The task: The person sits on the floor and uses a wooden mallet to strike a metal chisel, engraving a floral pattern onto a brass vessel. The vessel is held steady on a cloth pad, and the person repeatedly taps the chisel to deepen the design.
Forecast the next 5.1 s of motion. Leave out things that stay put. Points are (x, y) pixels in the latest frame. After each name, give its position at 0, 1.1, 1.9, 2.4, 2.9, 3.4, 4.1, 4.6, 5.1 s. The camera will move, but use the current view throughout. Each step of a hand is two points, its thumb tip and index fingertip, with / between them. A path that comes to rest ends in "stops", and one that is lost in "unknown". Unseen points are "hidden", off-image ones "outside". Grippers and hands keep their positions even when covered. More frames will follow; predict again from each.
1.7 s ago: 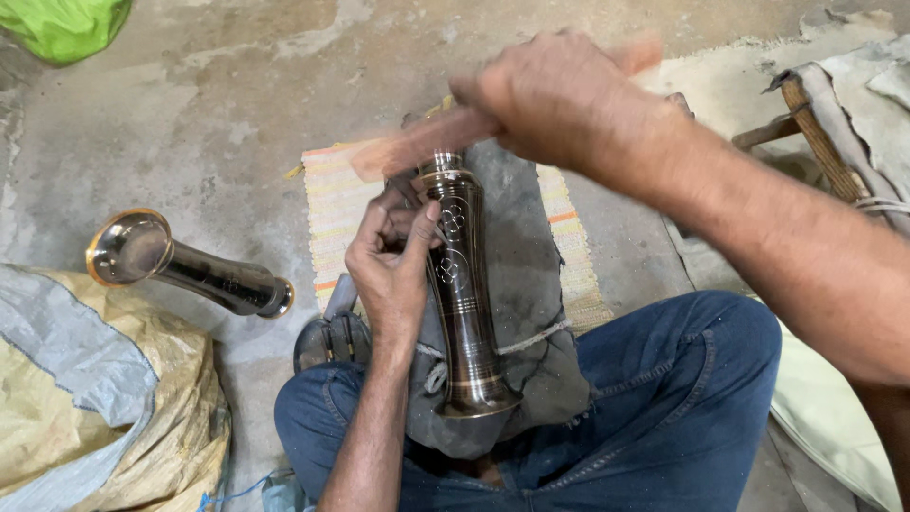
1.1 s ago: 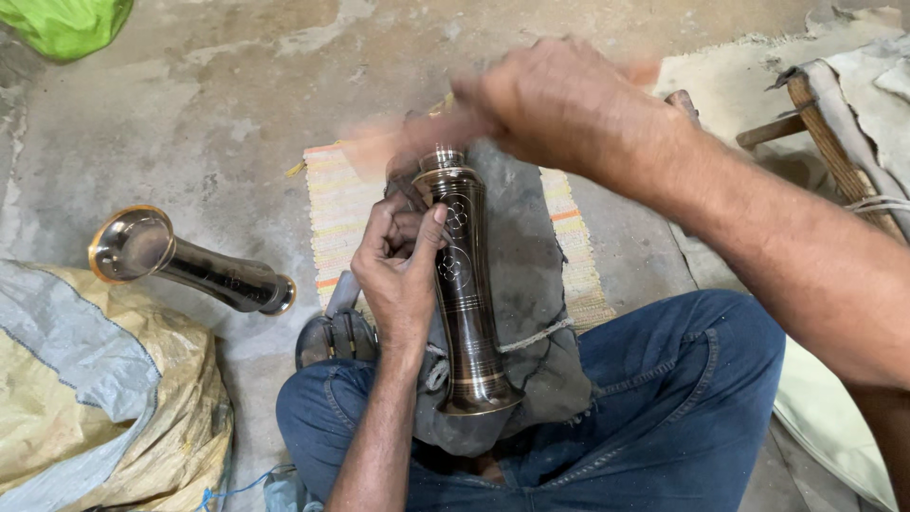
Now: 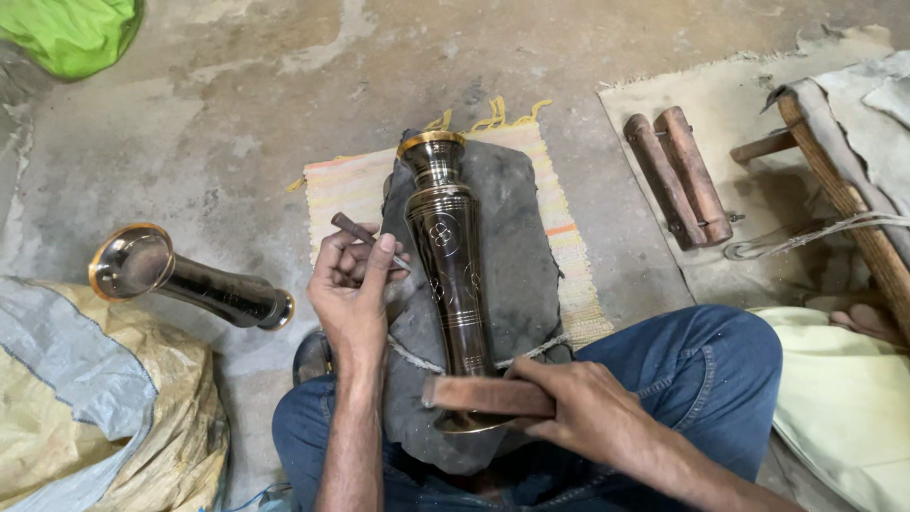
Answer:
wooden mallet stick: (519, 398) (607, 146) (575, 187) (591, 173) (558, 180) (532, 118) (520, 118) (533, 146) (519, 123)
small metal chisel: (370, 240) (497, 157) (506, 166) (499, 171) (447, 173) (422, 193) (438, 196) (441, 206) (445, 206)
left hand: (387, 241)/(376, 229) (495, 187)/(493, 150) (496, 193)/(503, 157) (490, 196)/(493, 161) (467, 191)/(462, 159) (444, 213)/(426, 187) (457, 222)/(436, 189) (458, 224)/(442, 199) (460, 230)/(439, 198)
right hand: (521, 431)/(516, 376) (580, 174)/(613, 154) (574, 217)/(590, 196) (575, 198)/(597, 177) (562, 211)/(575, 188) (527, 128)/(531, 104) (528, 153)/(535, 127) (536, 156)/(531, 127) (531, 158)/(535, 135)

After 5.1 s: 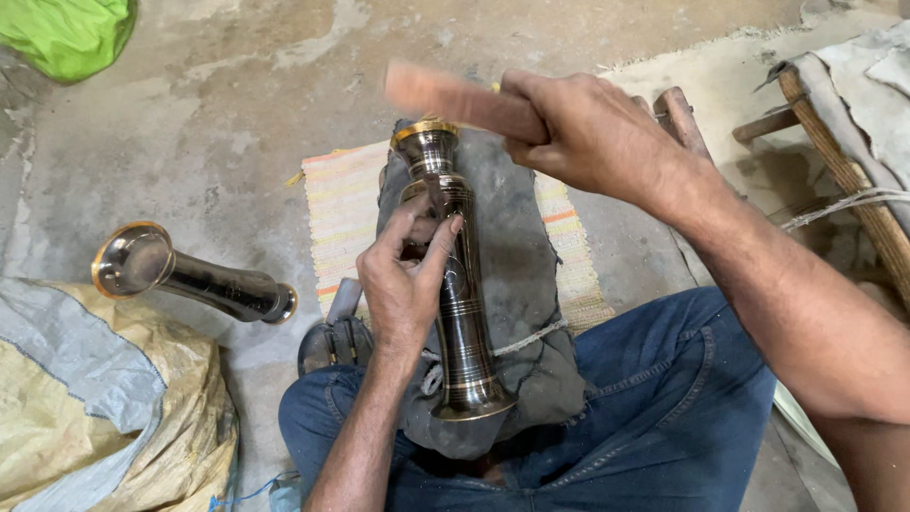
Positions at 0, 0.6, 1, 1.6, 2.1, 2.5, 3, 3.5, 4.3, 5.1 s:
wooden mallet stick: (509, 115) (510, 436) (522, 415) (566, 206) (591, 132) (581, 155) (586, 139) (549, 181) (548, 302) (553, 114)
small metal chisel: (437, 203) (341, 235) (377, 205) (486, 151) (495, 153) (497, 157) (487, 164) (466, 173) (444, 146) (429, 157)
left hand: (453, 227)/(431, 196) (353, 231)/(342, 216) (397, 215)/(382, 195) (481, 180)/(479, 144) (489, 183)/(489, 147) (487, 187)/(489, 151) (480, 194)/(478, 157) (462, 205)/(461, 166) (448, 177)/(447, 142) (439, 183)/(446, 153)
right hand: (522, 150)/(526, 126) (506, 457)/(489, 393) (512, 442)/(517, 391) (565, 253)/(575, 211) (566, 163)/(589, 123) (572, 178)/(589, 144) (566, 193)/(580, 164) (557, 213)/(567, 193) (535, 351)/(537, 300) (532, 143)/(564, 123)

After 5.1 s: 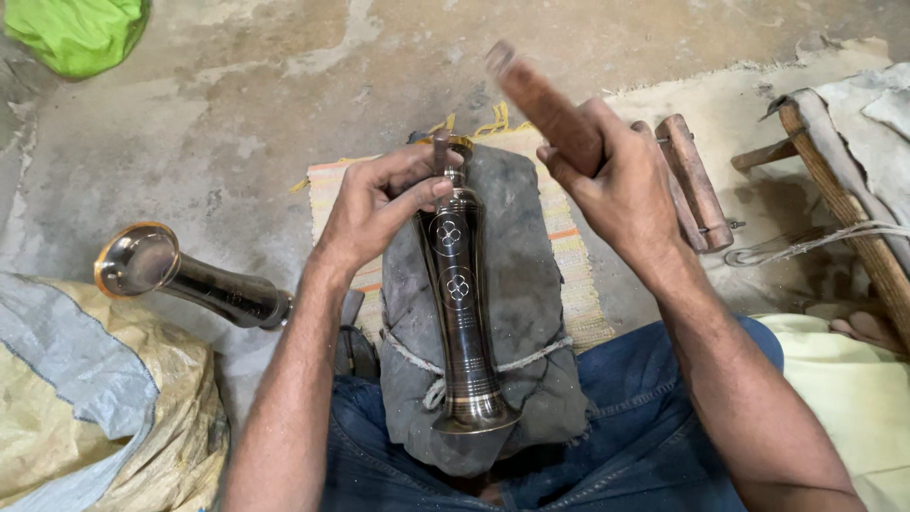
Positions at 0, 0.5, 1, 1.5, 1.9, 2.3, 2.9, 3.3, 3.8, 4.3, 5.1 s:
wooden mallet stick: (562, 125) (537, 88) (537, 140) (503, 440) (514, 397) (547, 141) (542, 150) (529, 149) (536, 152) (550, 167) (636, 434)
small metal chisel: (439, 161) (440, 157) (442, 170) (364, 207) (408, 213) (423, 212) (425, 219) (430, 221) (441, 215) (452, 229) (357, 386)
left hand: (448, 186)/(455, 158) (447, 185)/(452, 157) (446, 195)/(451, 165) (381, 211)/(371, 192) (435, 235)/(408, 210) (446, 229)/(418, 203) (446, 227)/(421, 210) (451, 229)/(427, 212) (459, 232)/(437, 210) (471, 242)/(452, 211) (361, 379)/(343, 370)
right hand: (540, 152)/(572, 134) (538, 133)/(555, 106) (548, 150)/(551, 119) (501, 464)/(488, 385) (512, 439)/(510, 365) (547, 161)/(547, 121) (542, 155)/(533, 122) (530, 160)/(521, 119) (557, 165)/(541, 130) (550, 177)/(558, 141) (634, 472)/(649, 422)

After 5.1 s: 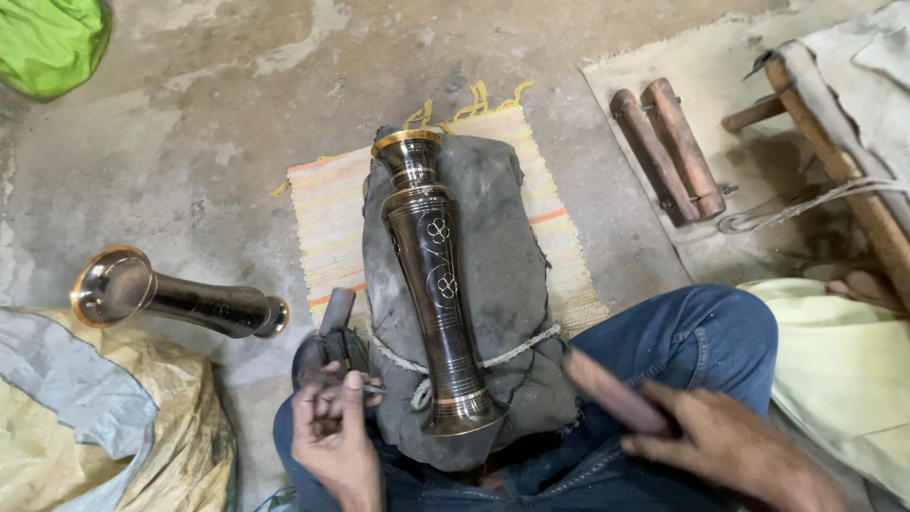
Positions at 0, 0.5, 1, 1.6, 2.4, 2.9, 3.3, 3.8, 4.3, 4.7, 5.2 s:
wooden mallet stick: (628, 405) (604, 434) outside outside outside outside outside (634, 448) (617, 432) (599, 416) (570, 389)
small metal chisel: (348, 384) (368, 407) (403, 462) hidden hidden hidden hidden hidden hidden hidden hidden
dark engraved brass vase: (434, 282) (434, 295) (431, 284) (431, 284) (431, 284) (431, 284) (431, 284) (431, 284) (431, 284) (433, 215) (417, 210)
knotted grey rope: (486, 363) (486, 363) (486, 363) (486, 363) (486, 363) (486, 363) (486, 363) (486, 363) (486, 363) (421, 352) (492, 293)
left hand: (351, 377)/(333, 370) (379, 400)/(364, 390) (417, 459)/(402, 441) outside/(598, 492) outside outside/(578, 509) outside outside/(611, 472) (399, 411)/(402, 374) (468, 410)/(461, 389) (441, 309)/(427, 295)
right hand: (627, 442)/(640, 392) (503, 443)/(498, 421) outside outside (589, 279)/(584, 289) (720, 327)/(706, 370) (667, 446)/(679, 423) (661, 480)/(610, 437) (539, 419)/(534, 371) (534, 360)/(516, 325) (597, 282)/(601, 255)

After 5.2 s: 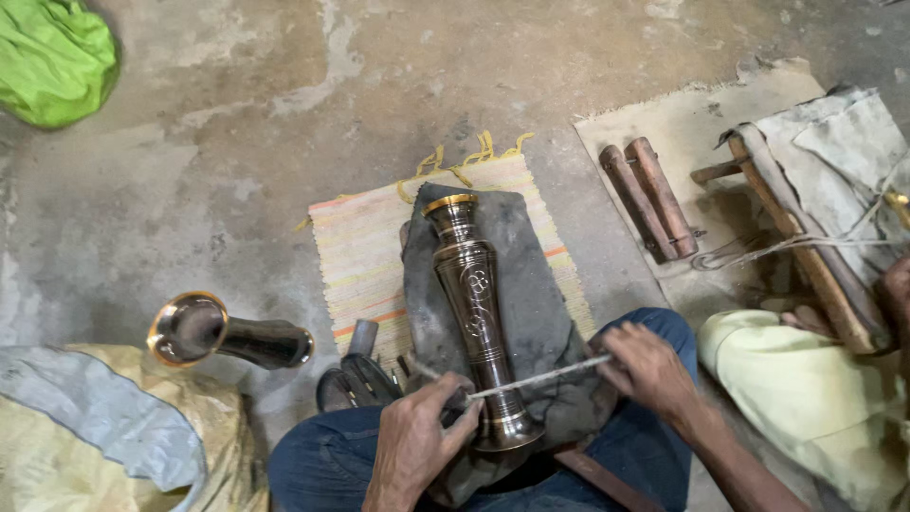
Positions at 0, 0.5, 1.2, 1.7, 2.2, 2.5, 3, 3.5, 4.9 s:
small metal chisel: hidden hidden (398, 382) (399, 385) (399, 387) (398, 385) (398, 384) (394, 401) (381, 272)
knotted grey rope: (512, 384) (505, 396) (494, 381) (490, 376) (493, 375) (500, 382) (502, 396) (485, 411) (464, 426)
left hand: (474, 406)/(460, 391) (447, 416)/(437, 404) (439, 399)/(434, 382) (443, 395)/(434, 376) (443, 394)/(434, 374) (439, 395)/(431, 377) (421, 393)/(396, 382) (449, 413)/(432, 396) (393, 281)/(393, 269)
right hand: (596, 368)/(600, 345) (592, 354)/(585, 341) (574, 353)/(557, 343) (558, 352)/(557, 329) (568, 364)/(566, 344) (581, 385)/(576, 362) (603, 433)/(607, 399) (513, 434)/(505, 398) (544, 426)/(555, 418)

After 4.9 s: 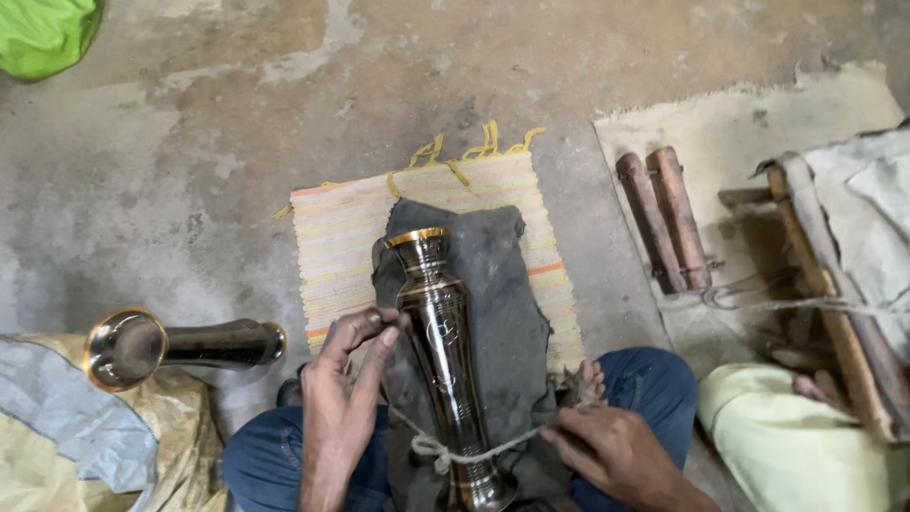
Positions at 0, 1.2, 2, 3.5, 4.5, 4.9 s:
wooden mallet stick: hidden (607, 329) (555, 269) (479, 231) (592, 335) (623, 311)
small metal chisel: (373, 321) (443, 255) (460, 270) (443, 262) (499, 311) (492, 305)
knotted grey rope: (472, 458) (493, 447) stops
left hand: (385, 334)/(386, 313) (450, 285)/(443, 243) (457, 293)/(464, 254) (449, 288)/(445, 253) (477, 324)/(503, 303) (468, 316)/(491, 288)
right hand: (557, 444)/(568, 434) (583, 356)/(608, 312) (586, 276)/(597, 251) (512, 244)/(493, 189) (595, 287)/(613, 294) (593, 283)/(612, 275)

